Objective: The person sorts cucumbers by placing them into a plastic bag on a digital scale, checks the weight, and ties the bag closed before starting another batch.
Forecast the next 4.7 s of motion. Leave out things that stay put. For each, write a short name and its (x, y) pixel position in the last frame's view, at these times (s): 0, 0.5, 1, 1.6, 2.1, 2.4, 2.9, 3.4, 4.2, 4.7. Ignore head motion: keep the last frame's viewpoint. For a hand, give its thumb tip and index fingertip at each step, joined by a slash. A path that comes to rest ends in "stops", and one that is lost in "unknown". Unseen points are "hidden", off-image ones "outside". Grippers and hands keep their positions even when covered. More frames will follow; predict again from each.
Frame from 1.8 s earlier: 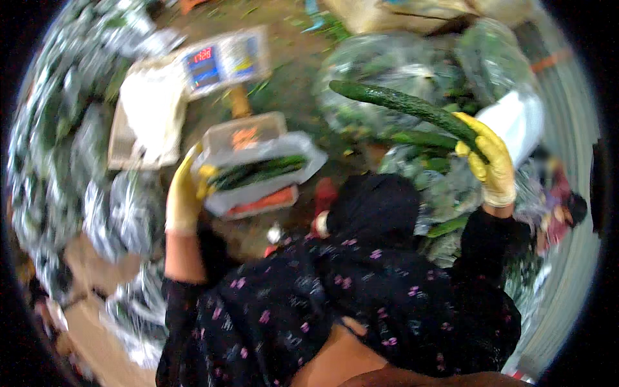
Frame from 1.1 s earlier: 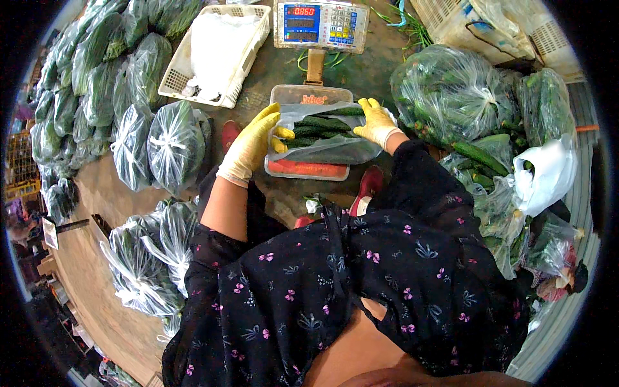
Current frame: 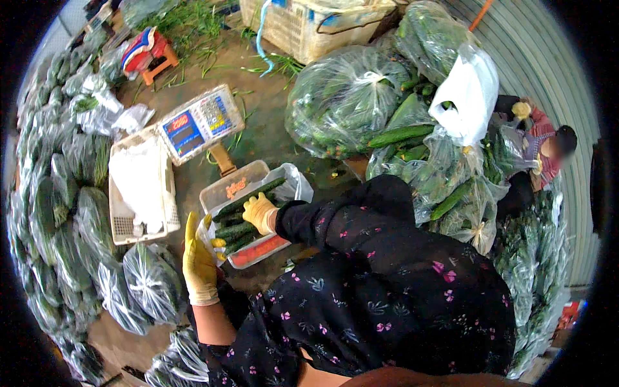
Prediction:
clear plastic bag of straight cucumbers: (253, 213) (248, 216) (266, 216) (268, 211) (268, 209) (262, 215) (250, 223) (257, 216) (258, 225) (262, 225)
pair of green cucumbers: hidden hidden hidden hidden hidden (425, 87) (297, 192) (262, 204) stops
green cucumber: hidden hidden hidden hidden hidden hidden hidden hidden (380, 155) (411, 173)
left hand: (191, 242)/(194, 213) (166, 239)/(172, 214) (190, 219)/(195, 203) (204, 204)/(207, 195) (203, 206)/(204, 197) (193, 215)/(198, 205) (192, 240)/(200, 214) (201, 236)/(205, 217) (200, 245)/(190, 235) (212, 247)/(203, 240)
right hand: (258, 222)/(253, 217) (282, 190)/(281, 182) (329, 137)/(326, 131) (404, 89)/(406, 86) (409, 90)/(408, 89) (423, 94)/(417, 79) (340, 196)/(315, 184) (272, 182)/(264, 179) (416, 135)/(393, 143) (420, 192)/(395, 183)

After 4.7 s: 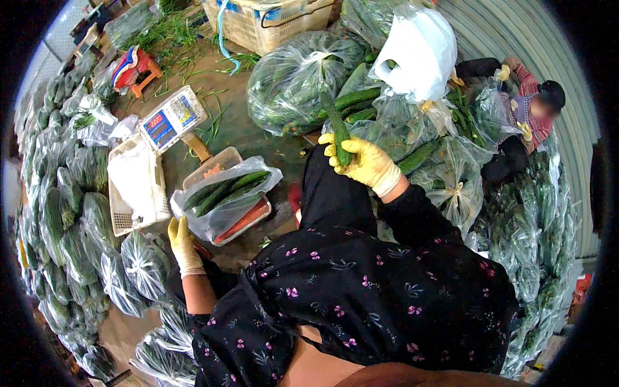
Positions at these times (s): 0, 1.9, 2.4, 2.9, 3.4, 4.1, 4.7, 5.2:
clear plastic bag of straight cucumbers: (225, 198) (228, 184) (231, 187) (231, 188) (233, 182) (200, 187) (215, 197) (218, 192)
dark green cucumber: hidden hidden hidden hidden hidden (187, 168) (208, 185) (211, 184)
left hand: (182, 219)/(177, 215) (186, 195)/(186, 191) (190, 196)/(190, 195) (192, 199)/(193, 199) (200, 193)/(199, 192) (161, 199)/(171, 188) (166, 212)/(175, 205) (171, 205)/(174, 197)
right hand: (348, 141)/(326, 139) (362, 52)/(368, 57) (356, 50)/(367, 52) (354, 46)/(364, 49) (354, 49)/(366, 49) (218, 173)/(206, 173) (245, 178)/(230, 165) (248, 165)/(242, 163)

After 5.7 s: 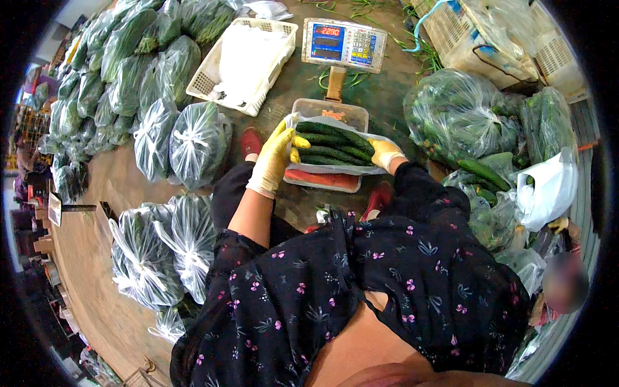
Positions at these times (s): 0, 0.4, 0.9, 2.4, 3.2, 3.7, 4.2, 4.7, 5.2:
clear plastic bag of straight cucumbers: (334, 147) (331, 143) (334, 151) (349, 147) (341, 150) (332, 152) (332, 152) (332, 151) (324, 156)
dark green cucumber: (334, 132) (322, 127) (335, 136) hidden hidden hidden hidden hidden hidden
left hand: (286, 130)/(295, 117) (288, 130)/(293, 120) (293, 134)/(289, 126) (280, 148)/(265, 133) (301, 141)/(279, 133) (300, 143)/(287, 132) (312, 157)/(297, 146) (313, 179)/(309, 177) (309, 182)/(307, 176)
right hand: (369, 153)/(363, 139) (343, 136)/(344, 126) (375, 159)/(372, 138) (481, 109)/(491, 98) (422, 141)/(417, 132) (379, 154)/(374, 128) (385, 160)/(398, 127) (388, 163)/(391, 150) (372, 167)/(376, 152)

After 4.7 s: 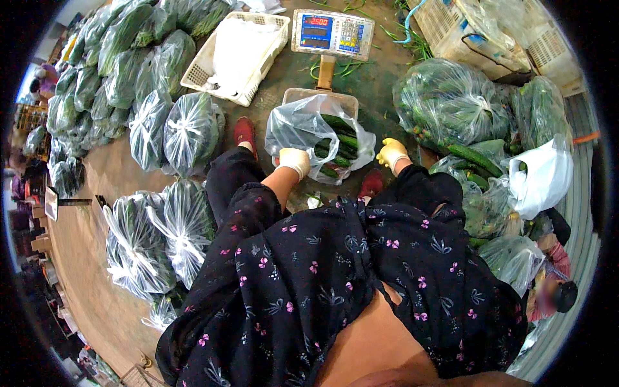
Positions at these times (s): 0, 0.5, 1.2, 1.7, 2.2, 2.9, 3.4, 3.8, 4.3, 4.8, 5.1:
clear plastic bag of straight cucumbers: (321, 137) (313, 143) (324, 139) (324, 139) (247, 347) (221, 298) (214, 243) (239, 236) (249, 271) (209, 258) (243, 241)
left hand: (303, 166)/(299, 164) (299, 169)/(298, 164) (297, 139)/(295, 144) (177, 25)/(194, 43) (117, 341)/(106, 247) (287, 283)/(286, 259) (292, 245)/(290, 231) (251, 229)/(244, 223) (226, 240)/(240, 234) (278, 255)/(283, 235) (263, 197)/(252, 173)
right hand: (377, 150)/(380, 138) (361, 154)/(365, 139) (381, 149)/(381, 134) (467, 66)/(459, 46) (435, 199)/(393, 152) (313, 275)/(268, 276) (321, 243)/(299, 233) (341, 219)/(341, 203) (325, 208)/(308, 200) (312, 259)/(286, 220) (326, 237)/(318, 233)

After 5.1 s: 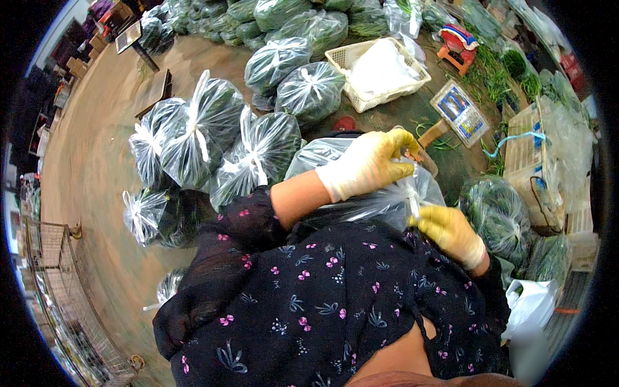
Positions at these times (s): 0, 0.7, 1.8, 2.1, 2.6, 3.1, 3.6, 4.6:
clear plastic bag of straight cucumbers: (363, 189) (372, 185) (376, 195) (382, 195) (376, 174) (368, 121) (301, 66) (295, 67)
left hand: (408, 169)/(409, 150) (413, 175)/(417, 168) (388, 187)/(411, 156) (392, 182)/(406, 159) (376, 203)/(396, 175) (370, 75)/(371, 74) (301, 57)/(297, 46) (349, 104)/(353, 90)
right hand: (420, 229)/(414, 223) (444, 228)/(430, 219) (411, 229)/(414, 218) (403, 230)/(400, 223) (420, 239)/(419, 212) (494, 189)/(485, 179) (474, 180)/(469, 175) (473, 239)/(473, 236)

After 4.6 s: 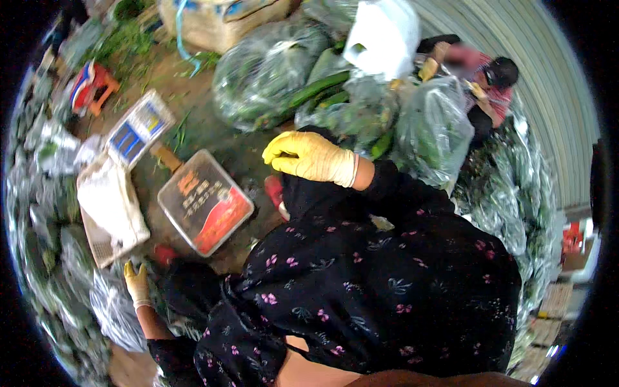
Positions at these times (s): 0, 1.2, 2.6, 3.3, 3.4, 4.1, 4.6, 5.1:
clear plastic bag of curved cucumbers: (431, 131) (420, 134) (451, 147) (172, 222) (177, 223) (182, 203) (176, 208) (182, 204)
large curved cucumber: hidden hidden hidden hidden hidden hidden (198, 197) (183, 125)
left hand: (144, 264)/(130, 256) (198, 220)/(196, 214) (464, 109)/(460, 119) (112, 189)/(113, 189) (127, 207)/(139, 213) (167, 226)/(128, 238) (145, 233)/(146, 229) (149, 227)/(144, 236)
right hand: (279, 163)/(275, 158) (450, 108)/(468, 97) (528, 55)/(524, 39) (216, 84)/(205, 76) (212, 151)/(203, 149) (184, 215)/(174, 209) (212, 196)/(201, 188) (182, 130)/(169, 109)

